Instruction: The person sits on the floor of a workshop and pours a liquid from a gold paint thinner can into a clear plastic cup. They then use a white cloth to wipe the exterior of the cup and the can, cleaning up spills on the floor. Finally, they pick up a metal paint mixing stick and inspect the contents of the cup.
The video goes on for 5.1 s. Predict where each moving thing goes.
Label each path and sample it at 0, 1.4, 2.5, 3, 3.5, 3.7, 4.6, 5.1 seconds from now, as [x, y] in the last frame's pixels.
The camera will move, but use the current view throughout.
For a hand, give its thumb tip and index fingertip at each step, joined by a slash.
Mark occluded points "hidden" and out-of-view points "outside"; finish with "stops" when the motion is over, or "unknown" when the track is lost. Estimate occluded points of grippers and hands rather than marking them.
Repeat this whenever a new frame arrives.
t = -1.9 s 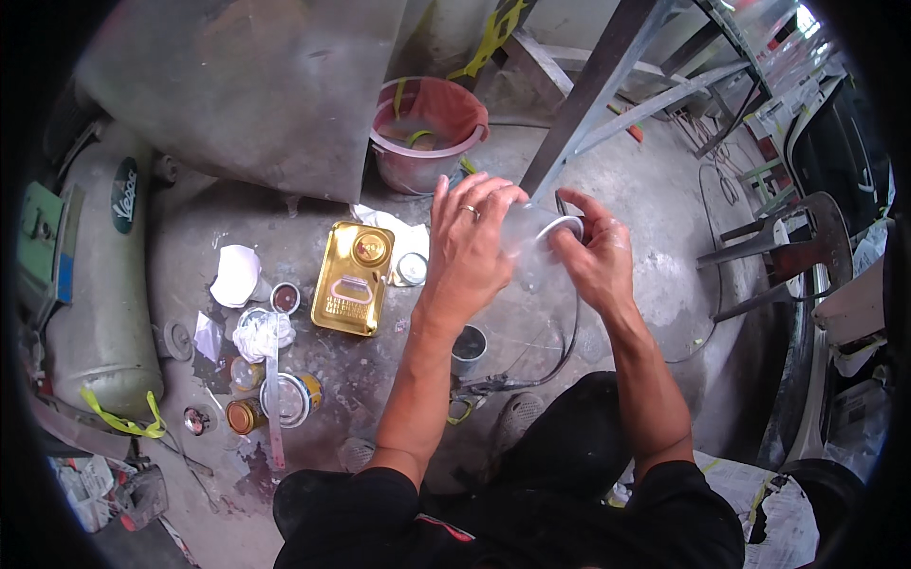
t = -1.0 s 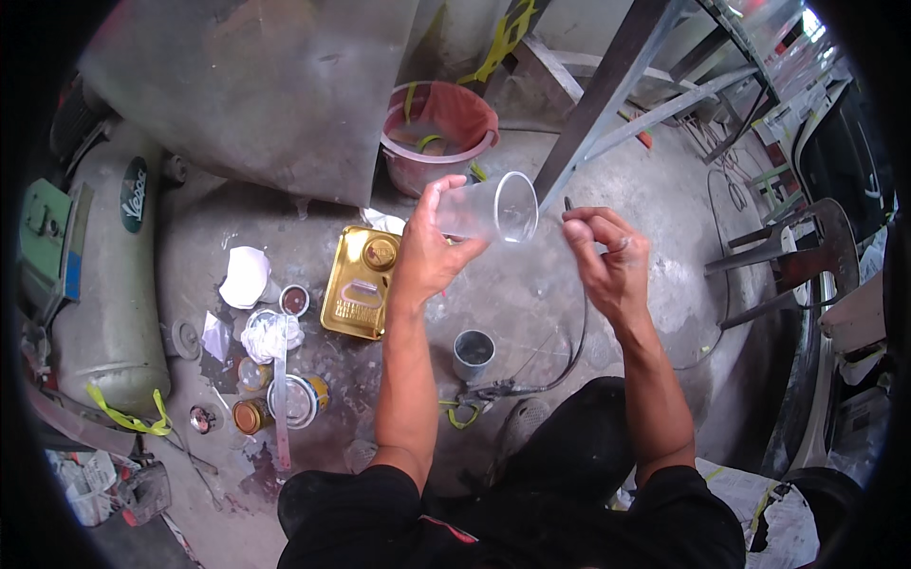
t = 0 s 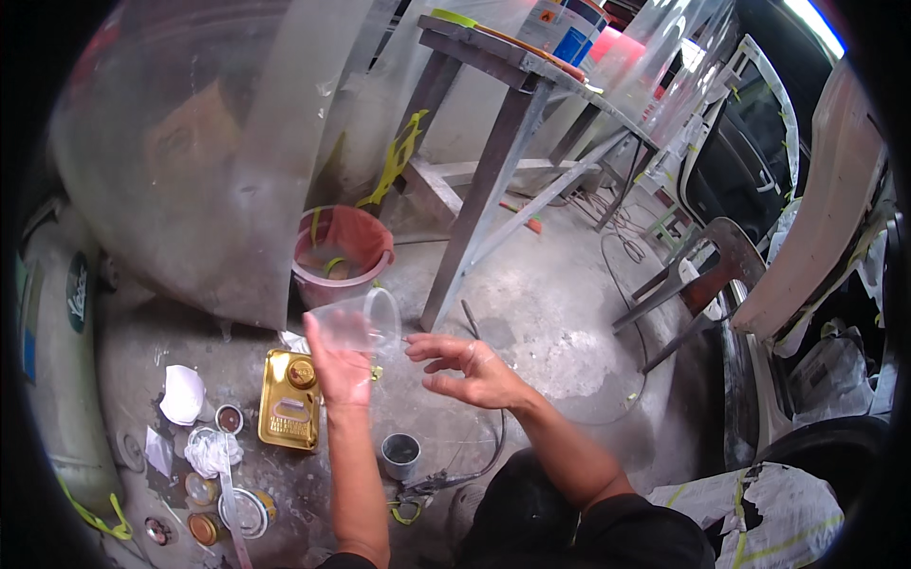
clear plastic cup: [356, 324] [311, 314] stops
left hand: [303, 317]/[335, 308] [264, 320]/[292, 306] stops
right hand: [423, 382]/[409, 352] [418, 423]/[411, 392] [419, 428]/[409, 395] [418, 427]/[409, 395] [418, 427]/[410, 394] [419, 426]/[413, 398] [420, 353]/[428, 359] [428, 338]/[446, 339]

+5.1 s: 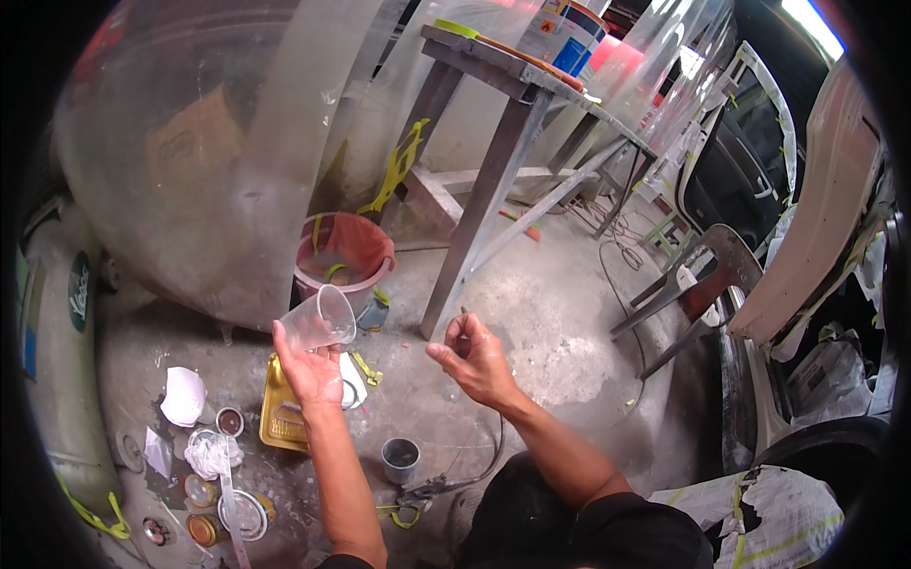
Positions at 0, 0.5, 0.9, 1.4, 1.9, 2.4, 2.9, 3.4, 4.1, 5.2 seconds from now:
clear plastic cup: [317, 320] [322, 319] [324, 320] [326, 318] [325, 318] [322, 317] [327, 317] [327, 318] [326, 317] [403, 352]
left hand: [272, 324]/[299, 313] [277, 324]/[302, 312] [277, 323]/[304, 312] [277, 322]/[306, 312] [278, 322]/[308, 311] [275, 323]/[303, 310] [278, 322]/[308, 309] [279, 322]/[308, 310] [278, 322]/[307, 310] [334, 333]/[385, 326]
right hand: [430, 343]/[448, 344] [437, 338]/[452, 341] [433, 342]/[448, 346] [438, 340]/[447, 346] [434, 342]/[438, 347] [433, 342]/[439, 345] [443, 334]/[445, 339] [434, 347]/[459, 349] [445, 328]/[461, 345] [407, 402]/[431, 301]

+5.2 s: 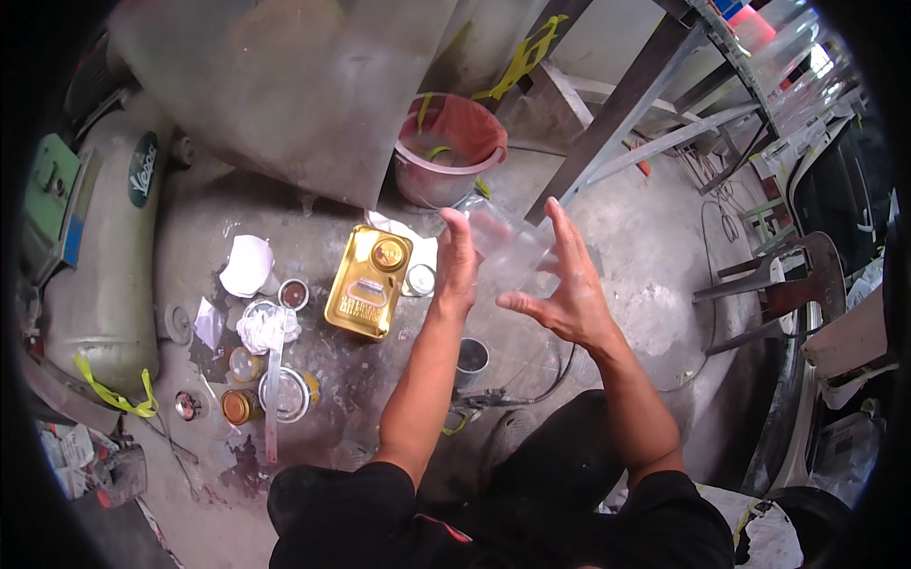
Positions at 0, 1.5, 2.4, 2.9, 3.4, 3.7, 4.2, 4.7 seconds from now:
clear plastic cup: [510, 248] [542, 237] [536, 258] [467, 300] stops
left hand: [435, 211]/[491, 216] [501, 221]/[479, 185] [443, 192]/[413, 163] [393, 213]/[382, 193] [357, 179]/[343, 168] outside/[283, 28] [373, 64]/[359, 9] [491, 108]/[481, 86]
right hand: [501, 304]/[555, 198] [527, 264]/[598, 189] [524, 283]/[535, 227] [462, 324]/[468, 275] [495, 269]/[498, 265] [491, 272]/[498, 271] [563, 237]/[567, 232] outside

